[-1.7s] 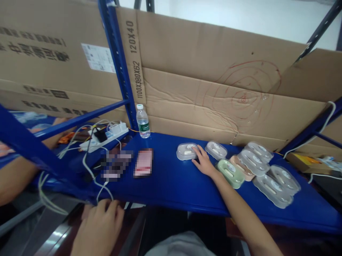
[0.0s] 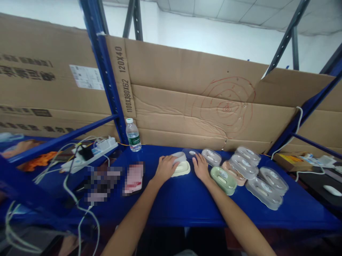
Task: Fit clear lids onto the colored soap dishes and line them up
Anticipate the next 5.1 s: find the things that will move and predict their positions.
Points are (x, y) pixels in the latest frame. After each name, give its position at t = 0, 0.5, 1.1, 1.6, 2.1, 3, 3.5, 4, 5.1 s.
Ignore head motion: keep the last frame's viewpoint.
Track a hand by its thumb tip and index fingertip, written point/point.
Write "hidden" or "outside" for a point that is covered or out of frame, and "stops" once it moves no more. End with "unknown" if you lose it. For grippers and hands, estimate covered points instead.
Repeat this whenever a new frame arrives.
gray soap dish shell: (178, 157) (158, 149) stops
clear lid: (194, 154) (180, 150) (180, 150) (180, 150) (180, 150) (180, 150) (180, 150) (180, 150) hidden
cream soap dish tray: (182, 169) (183, 166) (165, 160) stops
gray soap dish shell: (212, 159) (211, 157) (190, 165) (189, 162) (192, 152) (193, 163) (192, 165) (191, 165) (188, 164)
clear lid: (212, 155) (211, 154) (190, 162) (198, 153) (198, 153) (198, 153) (198, 153) (198, 153) hidden
cream soap dish tray: hidden hidden hidden hidden (190, 165) (174, 151) (171, 155) stops
gray soap dish shell: (244, 168) (244, 168) (244, 168) (244, 168) (244, 168) (244, 168) (244, 168) (233, 164) (174, 146)
clear lid: (244, 164) (244, 164) (244, 164) (244, 164) (244, 164) (244, 164) (244, 164) (233, 160) (195, 151)
left hand: (178, 162)/(179, 159) (182, 169)/(183, 166) (180, 170)/(184, 167) (180, 169)/(183, 166) (184, 173)/(190, 169) (171, 158)/(175, 160) (187, 168)/(190, 165) (192, 176)/(195, 171) (176, 146)/(165, 138)
right hand: (194, 158)/(194, 154) (202, 161)/(206, 151) (195, 159)/(192, 154) (186, 166)/(187, 163) (195, 157)/(194, 157) (198, 164)/(197, 154) (202, 172)/(201, 160) (230, 170)/(236, 160) (193, 153)/(195, 150)

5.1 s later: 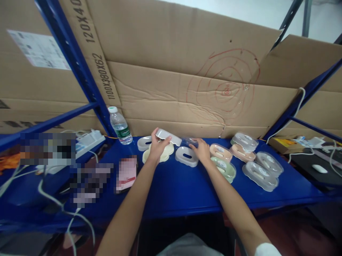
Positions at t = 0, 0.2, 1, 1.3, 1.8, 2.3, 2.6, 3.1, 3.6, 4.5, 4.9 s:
gray soap dish shell: (169, 137) (171, 138) (184, 143) (182, 144) (186, 147) (185, 150) stops
green soap dish shell: (224, 170) (224, 170) (224, 170) (224, 170) (218, 170) (214, 158) (177, 139) (158, 132) (159, 133) (178, 122) (180, 136)
clear lid: (224, 166) (224, 166) (224, 166) (224, 166) (219, 166) (214, 154) (178, 135) (180, 125) hidden hidden hidden
cream soap dish tray: hidden hidden hidden hidden hidden hidden hidden (163, 140) (163, 140) (162, 134) (151, 133)
left hand: (171, 137)/(159, 129) (174, 138)/(163, 129) (164, 140)/(152, 133) (164, 141)/(154, 136) (181, 145)/(182, 141) (184, 145)/(183, 133) (179, 141)/(169, 127) (161, 132)/(149, 127) (161, 133)/(147, 128) (163, 133)/(150, 126) (152, 131)/(137, 131)
right hand: (190, 143)/(191, 140) (184, 143)/(181, 136) (188, 147)/(183, 142) (181, 151)/(177, 145) (214, 165)/(214, 151) (212, 168)/(216, 149) (182, 144)/(181, 129) (180, 129)/(180, 123) (181, 138)/(181, 131) (183, 127)/(179, 129) (182, 135)/(180, 137)

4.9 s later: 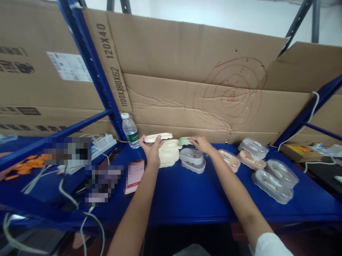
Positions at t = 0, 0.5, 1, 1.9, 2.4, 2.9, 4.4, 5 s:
green soap dish shell: (186, 141) (187, 142) (195, 142) stops
cream soap dish tray: (159, 137) (162, 137) (173, 136) (185, 137) stops
pink soap dish shell: (230, 161) (230, 161) (230, 161) (230, 161) (230, 161) (230, 161) (223, 152) (213, 145)
clear lid: (230, 158) (230, 158) (230, 158) (230, 158) (230, 158) (223, 147) (226, 146) (226, 146)
left hand: (160, 136)/(145, 136) (165, 137)/(149, 134) (170, 138)/(164, 133) (173, 141)/(173, 140) (176, 142)/(176, 143) (185, 146)/(185, 145) (190, 149)/(189, 150) (191, 150)/(191, 151)
right hand: (188, 140)/(186, 141) (187, 140)/(184, 136) (183, 139)/(178, 139) (202, 132)/(199, 127) (215, 148)/(216, 137) (217, 152)/(222, 139) (215, 150)/(214, 148) (224, 147)/(222, 141)

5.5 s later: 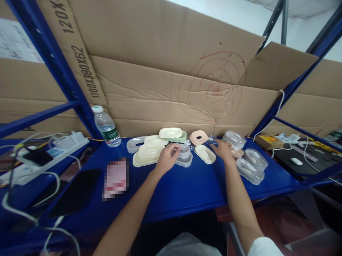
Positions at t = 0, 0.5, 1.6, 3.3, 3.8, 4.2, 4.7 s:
gray soap dish shell: (234, 140) (232, 136) (166, 138) (202, 135) (212, 140) stops
clear lid: (235, 137) (232, 133) (190, 129) hidden hidden hidden hidden
cream soap dish tray: hidden hidden hidden (181, 144) (174, 138) (199, 138) (195, 145)
gray soap dish shell: (250, 171) (250, 171) (250, 171) (250, 171) (250, 171) (250, 171) (258, 174)
clear lid: (251, 167) (251, 167) (251, 167) (251, 167) (251, 167) (251, 167) (257, 171)
left hand: (180, 149)/(181, 150) (179, 145)/(178, 141) (162, 136)/(156, 133) (186, 152)/(174, 137) (180, 146)/(167, 134) (179, 145)/(171, 137) (186, 152)/(186, 149)
right hand: (212, 144)/(214, 140) (227, 136)/(236, 133) (190, 128)/(190, 124) (202, 133)/(202, 132) (175, 155)/(171, 137) (199, 148)/(198, 134) (224, 152)/(224, 145)

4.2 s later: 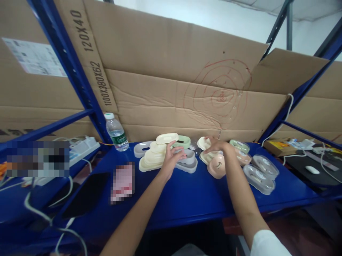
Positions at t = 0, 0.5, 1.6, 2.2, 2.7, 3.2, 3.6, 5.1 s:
pink soap dish shell: (217, 166) (217, 166) (217, 166) (217, 166) (217, 166) (217, 166) (217, 166) (226, 176)
cream soap dish tray: (204, 144) (200, 151) stops
gray soap dish shell: (259, 181) (267, 183) (177, 150) (177, 140) (177, 139) (182, 136) (184, 134) (188, 137)
clear lid: (260, 176) (266, 179) (197, 136) hidden hidden hidden hidden hidden
cream soap dish tray: hidden hidden hidden hidden (175, 145) (156, 141) (171, 141) (186, 155)
pink soap dish shell: (243, 158) (243, 158) (243, 158) (243, 158) (243, 158) (243, 158) (243, 158) (236, 155)
clear lid: (243, 155) (243, 155) (243, 155) (243, 155) (243, 155) (243, 155) (243, 155) (235, 153)
left hand: (184, 149)/(176, 141) (190, 157)/(191, 154) (185, 150)/(171, 138) (177, 144)/(165, 138) (176, 144)/(164, 137) (162, 140)/(145, 138) (175, 147)/(159, 138) (217, 202)/(224, 192)
right hand: (204, 153)/(203, 138) (230, 157)/(230, 150) (194, 139)/(194, 128) (182, 140)/(176, 134) (180, 139)/(177, 144) (182, 141)/(181, 137) (185, 139)/(182, 133) (230, 157)/(237, 147)

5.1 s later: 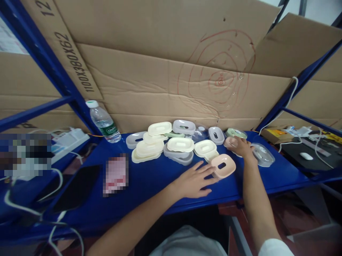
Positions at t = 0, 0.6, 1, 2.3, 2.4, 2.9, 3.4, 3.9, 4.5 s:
pink soap dish shell: (222, 166) (204, 162) (200, 160) (197, 162) stops
pink soap dish shell: (233, 145) (238, 137) (206, 137) (174, 137) (177, 137) (183, 140) (177, 132) (175, 137) (174, 142)
clear lid: (233, 142) (238, 134) (212, 137) (202, 138) (201, 137) hidden hidden hidden hidden
cream soap dish tray: hidden hidden hidden hidden hidden hidden (138, 128) (146, 130) (148, 124)
left hand: (212, 191)/(220, 181) (204, 179)/(204, 173) (201, 173)/(206, 163) (181, 141)/(166, 129) (184, 143)/(169, 131) (190, 149)/(176, 132) (149, 128)/(128, 126) (159, 132)/(138, 125) (150, 131)/(131, 118)
right hand: (227, 146)/(235, 136) (229, 137)/(244, 131) (205, 146)/(213, 127) (204, 146)/(202, 136) (202, 145)/(199, 134) (200, 142)/(197, 125) (179, 133)/(180, 135) (173, 142)/(173, 129) (171, 133)/(166, 125)

